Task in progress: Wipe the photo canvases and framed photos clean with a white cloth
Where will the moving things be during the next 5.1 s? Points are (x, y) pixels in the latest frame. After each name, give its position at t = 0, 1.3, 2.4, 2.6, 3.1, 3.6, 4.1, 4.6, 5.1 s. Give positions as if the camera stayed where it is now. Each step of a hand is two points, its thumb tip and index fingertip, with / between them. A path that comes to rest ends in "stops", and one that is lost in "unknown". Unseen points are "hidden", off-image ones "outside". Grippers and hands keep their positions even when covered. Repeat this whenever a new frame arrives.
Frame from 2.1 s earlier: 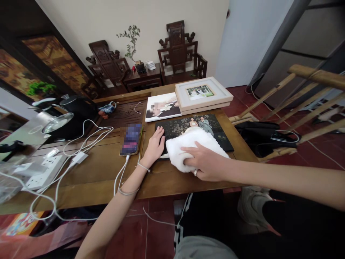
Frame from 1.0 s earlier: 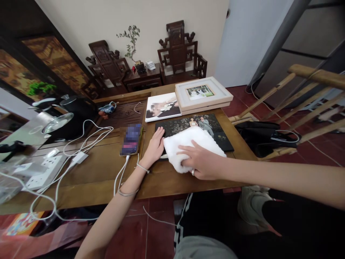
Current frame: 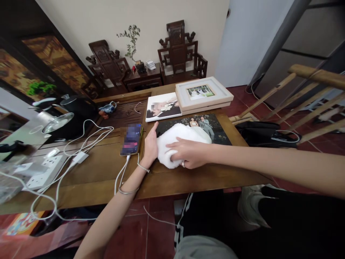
white fluffy cloth: (182, 144) (175, 122) (217, 130) (216, 121) (215, 116) (232, 148) (219, 122) (214, 116) (230, 151)
right hand: (183, 160)/(175, 164) (164, 123)/(164, 125) (224, 143)/(224, 143) (210, 127)/(218, 127) (209, 123)/(219, 121) (241, 165)/(248, 167) (213, 127)/(224, 126) (208, 120)/(217, 119) (236, 173)/(237, 176)

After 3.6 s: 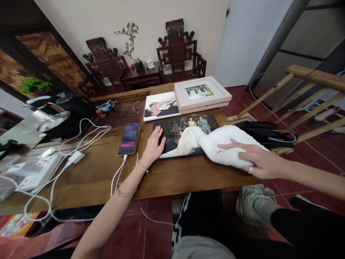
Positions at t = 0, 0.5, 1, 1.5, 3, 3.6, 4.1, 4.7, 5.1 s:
white fluffy cloth: (231, 147) (217, 121) (213, 115) (228, 151) (214, 147) (197, 117) (203, 134) (198, 131) (191, 118)
right hand: (239, 165)/(246, 167) (211, 126)/(222, 125) (207, 119)/(216, 118) (235, 173)/(235, 176) (217, 165)/(215, 168) (189, 122)/(195, 122) (199, 148)/(203, 149) (194, 141)/(195, 142) (181, 124)/(186, 125)

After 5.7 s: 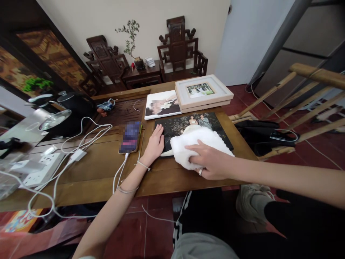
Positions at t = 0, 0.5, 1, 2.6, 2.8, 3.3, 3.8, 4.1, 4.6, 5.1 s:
white fluffy cloth: (199, 147) (189, 119) (189, 128) (184, 145) (196, 139) (184, 117) (172, 118) (198, 115) (222, 134) (218, 127)
left hand: (162, 135)/(165, 127) (162, 135)/(165, 127) (162, 135)/(166, 127) (157, 129)/(161, 121) (166, 132)/(167, 126) (166, 135)/(170, 130) (166, 135)/(170, 132) (166, 135)/(170, 131) (164, 135)/(165, 128) (165, 135)/(165, 127)
right hand: (198, 168)/(190, 167) (184, 127)/(183, 128) (185, 142)/(180, 141) (186, 163)/(181, 166) (201, 154)/(197, 155) (171, 114)/(171, 113) (159, 119)/(160, 120) (187, 114)/(190, 117) (222, 148)/(230, 149) (214, 135)/(226, 134)

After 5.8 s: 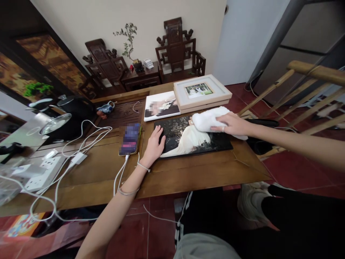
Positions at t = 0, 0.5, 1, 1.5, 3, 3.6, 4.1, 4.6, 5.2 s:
white fluffy cloth: (217, 121) (222, 140) (208, 113) (214, 130) (203, 144) (191, 125) (188, 125) (199, 148) (186, 120)
right hand: (210, 129)/(222, 128) (221, 156)/(232, 157) (198, 113)/(205, 114) (206, 141)/(217, 141) (195, 158)/(200, 161) (177, 129)/(184, 131) (174, 132)/(179, 132) (193, 164)/(197, 167) (169, 123)/(172, 124)

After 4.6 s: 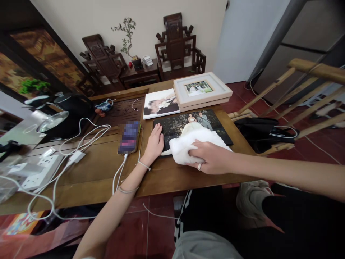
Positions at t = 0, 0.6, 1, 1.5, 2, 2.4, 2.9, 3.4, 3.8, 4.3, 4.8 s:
white fluffy cloth: (198, 147) (185, 118) (180, 137) (206, 125) (177, 117) (177, 116) (215, 115) (221, 134) (209, 115) (211, 115) (225, 138)
right hand: (192, 163)/(196, 166) (168, 121)/(172, 122) (169, 152)/(170, 151) (194, 131)/(205, 133) (161, 117)/(164, 118) (162, 116)/(164, 116) (206, 119)/(216, 119) (216, 148)/(229, 150) (200, 116)/(209, 117) (203, 118)/(213, 119) (216, 154)/(234, 154)

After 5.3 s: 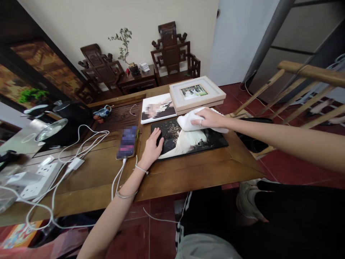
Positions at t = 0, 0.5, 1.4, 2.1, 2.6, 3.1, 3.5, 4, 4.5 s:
white fluffy cloth: (201, 120) (196, 122) (188, 118) (194, 145) (183, 123) (182, 131) (190, 146) (179, 121) (178, 140)
right hand: (192, 123)/(201, 123) (186, 126)/(196, 128) (176, 118)/(181, 122) (182, 157)/(190, 162) (170, 124)/(175, 127) (169, 135)/(173, 137) (177, 158)/(185, 161) (164, 122)/(167, 124) (165, 153)/(173, 154)

